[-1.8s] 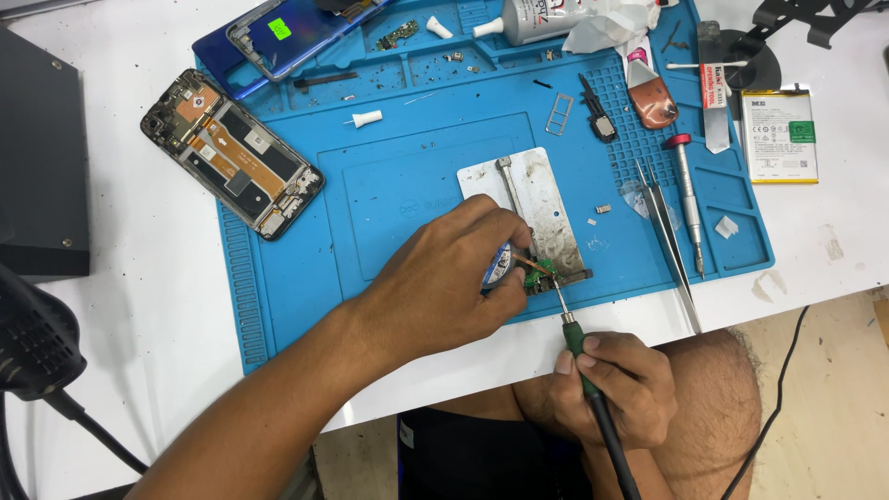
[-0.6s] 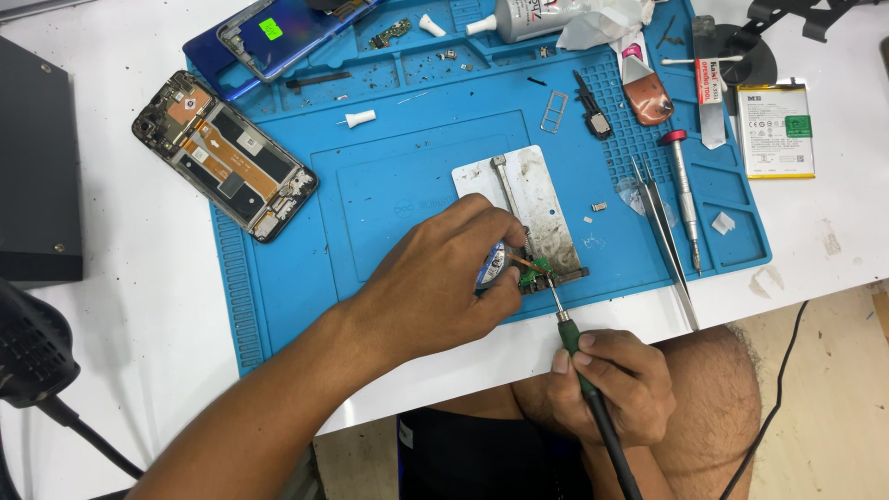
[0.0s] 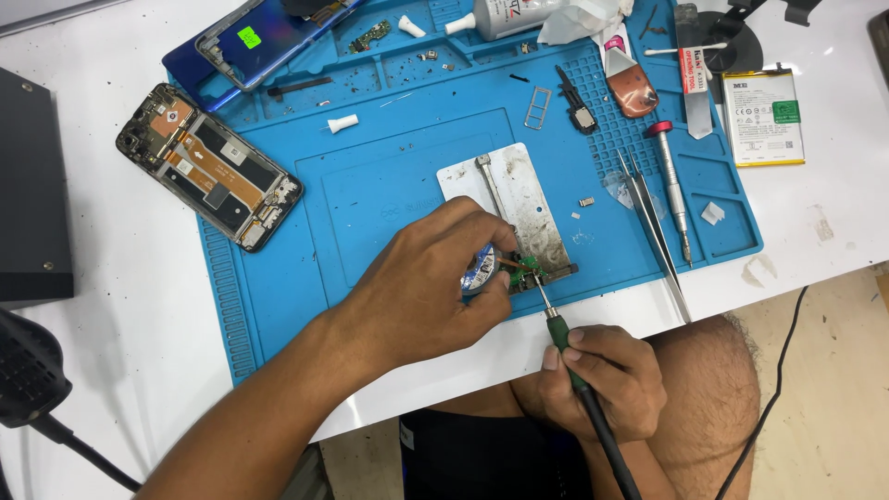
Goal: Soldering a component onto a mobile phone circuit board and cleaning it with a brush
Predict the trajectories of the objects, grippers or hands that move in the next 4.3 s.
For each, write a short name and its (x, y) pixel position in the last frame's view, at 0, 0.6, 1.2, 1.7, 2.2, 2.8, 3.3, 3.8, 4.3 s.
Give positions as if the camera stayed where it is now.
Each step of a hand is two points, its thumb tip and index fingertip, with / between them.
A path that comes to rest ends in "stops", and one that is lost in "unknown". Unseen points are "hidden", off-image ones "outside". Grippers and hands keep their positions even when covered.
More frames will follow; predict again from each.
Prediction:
blue and white desoldering wick spool: (479, 269) (473, 278) (474, 291) (478, 293) (475, 296) (468, 292) (467, 292) (471, 307) (471, 310)
left hand: (502, 277)/(513, 251) (497, 290)/(504, 269) (493, 308)/(502, 291) (497, 311)/(506, 290) (493, 315)/(501, 295) (485, 313)/(496, 294) (483, 313)/(493, 293) (486, 326)/(493, 302) (487, 328)/(492, 301)

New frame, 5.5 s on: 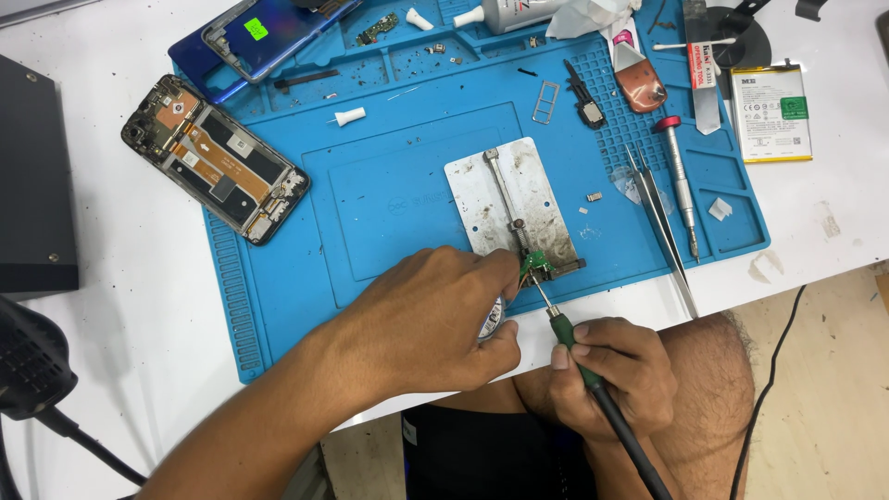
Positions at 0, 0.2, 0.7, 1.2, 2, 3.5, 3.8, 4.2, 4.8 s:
green-handled soldering iron: (586, 371) (586, 370) (587, 371) (587, 372) (588, 372) (589, 375) (589, 374) (589, 375) (610, 374)
blue and white desoldering wick spool: (490, 318) (491, 316) (492, 309) (496, 315) (507, 322) (503, 328) (501, 328) (500, 328) (486, 289)
left hand: (509, 330)/(503, 303) (510, 328)/(506, 299) (512, 322)/(507, 291) (515, 334)/(515, 294) (524, 344)/(524, 295) (520, 348)/(521, 304) (518, 347)/(519, 304) (518, 347)/(516, 306) (505, 312)/(501, 266)
right hand: (560, 349)/(581, 355) (561, 350)/(582, 355) (560, 347)/(582, 355) (561, 348)/(582, 356) (563, 350)/(583, 358) (565, 353)/(586, 362) (565, 354)/(586, 363) (564, 358)/(587, 364) (592, 356)/(610, 360)

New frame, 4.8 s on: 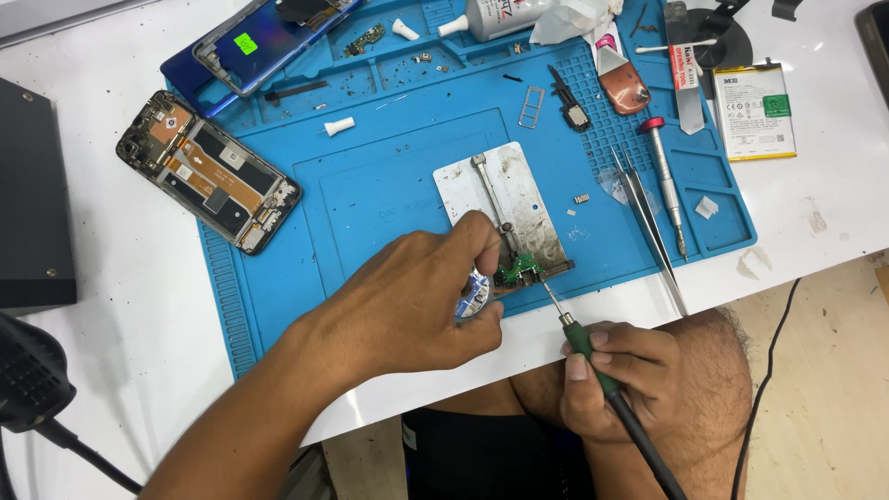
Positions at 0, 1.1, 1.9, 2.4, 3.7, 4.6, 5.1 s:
green-handled soldering iron: (600, 374) (588, 375) (582, 374) stops
blue and white desoldering wick spool: (474, 293) (462, 280) (463, 286) (462, 286) (457, 286) (460, 295) (461, 294)
left hand: (493, 315)/(488, 270) (477, 295)/(467, 263) (481, 300)/(472, 268) (479, 300)/(469, 268) (470, 301)/(465, 271) (472, 312)/(467, 281) (473, 311)/(468, 280)
right hand: (582, 356)/(600, 360) (565, 354)/(589, 358) (555, 351)/(578, 354) (550, 347)/(572, 355) stops

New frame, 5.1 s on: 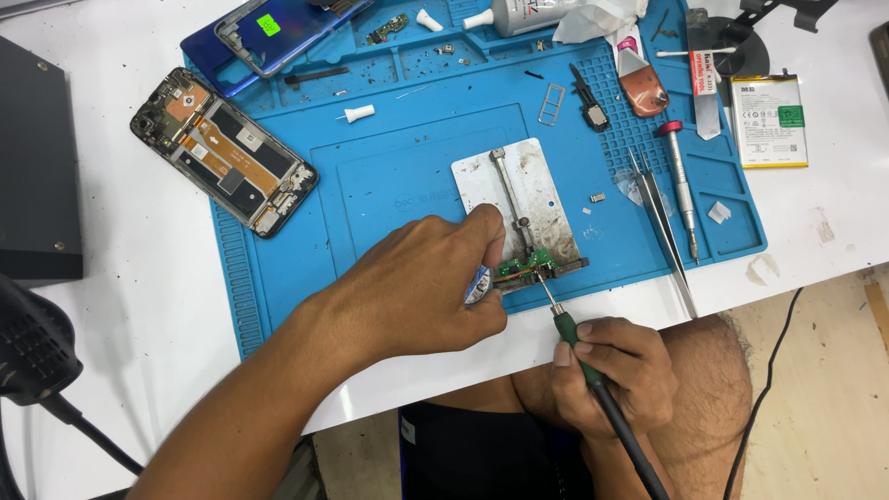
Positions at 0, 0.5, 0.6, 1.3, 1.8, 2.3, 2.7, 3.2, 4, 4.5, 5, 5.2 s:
blue and white desoldering wick spool: (479, 285) (481, 285) (481, 285) (485, 293) (506, 311) (516, 317) (517, 318) (511, 320) (514, 319) (509, 313) (488, 281) (485, 273)
left hand: (490, 302)/(486, 271) (493, 301)/(489, 270) (493, 301)/(489, 270) (503, 313)/(496, 276) (526, 335)/(523, 286) (541, 348)/(537, 281) (539, 348)/(537, 284) (533, 348)/(534, 286) (535, 347)/(536, 284) (529, 342)/(529, 277) (507, 306)/(502, 248) (503, 297)/(497, 238)

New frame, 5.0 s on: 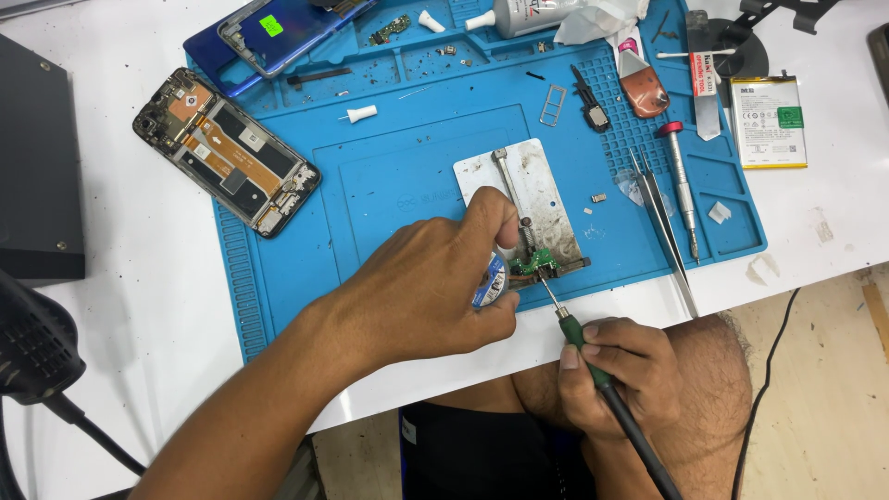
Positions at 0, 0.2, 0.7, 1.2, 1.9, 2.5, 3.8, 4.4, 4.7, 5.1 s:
green-handled soldering iron: (597, 371) (596, 371) (593, 370) (592, 369) (595, 368) (599, 370) (622, 376) (618, 369) (622, 373) (672, 383)
blue and white desoldering wick spool: (490, 281) (487, 272) (486, 266) (486, 267) (497, 286) (515, 317) (495, 282) (460, 223) stops
left hand: (510, 305)/(505, 247) (506, 296)/(500, 238) (505, 285)/(496, 231) (505, 285)/(495, 234) (519, 313)/(511, 254) (529, 340)/(538, 285) (512, 305)/(508, 247) (470, 230)/(459, 190) stops
right hand: (569, 348)/(592, 357) (568, 348)/(592, 357) (565, 348)/(587, 354) (565, 347)/(586, 353) (568, 346)/(589, 352) (571, 347)/(593, 353) (606, 362)/(625, 366) (594, 350)/(615, 351) (597, 354)/(620, 358) (647, 382)/(678, 375)

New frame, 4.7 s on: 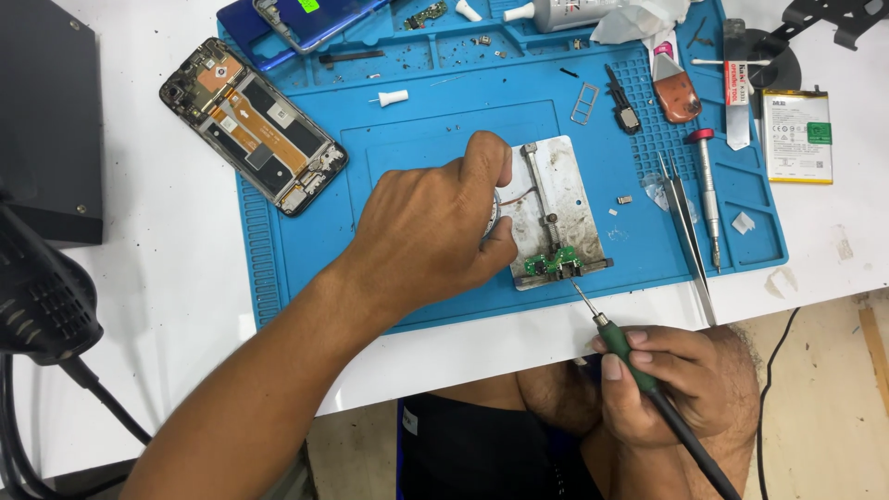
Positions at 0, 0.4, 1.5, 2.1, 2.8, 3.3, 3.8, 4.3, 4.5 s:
green-handled soldering iron: (640, 374) (690, 386) (710, 370) (731, 373) (802, 377) (861, 386) (814, 355) (739, 347) (732, 352)
blue and white desoldering wick spool: (492, 212) (489, 212) (392, 127) (383, 132) (373, 137) stops
crumpled white tissue: (638, 19) (638, 19) (638, 19) (638, 19) (638, 19) (702, 20) (623, 246) (620, 257) (623, 258)
left hand: (499, 220)/(495, 175) (497, 220)/(492, 175) (412, 118)/(382, 94) (418, 124)/(386, 104) (607, 87)/(638, 30) (681, 11)/(680, 8) (626, 224)/(636, 209) (611, 260)/(614, 232) (618, 260)/(620, 237)
right hand: (616, 353)/(639, 358) (664, 383)/(697, 379) (685, 359)/(709, 348) (710, 370)/(726, 351) (788, 373)/(808, 354) (844, 379)/(856, 357) (787, 354)/(807, 328) (719, 348)/(729, 330) (712, 353)/(729, 336)

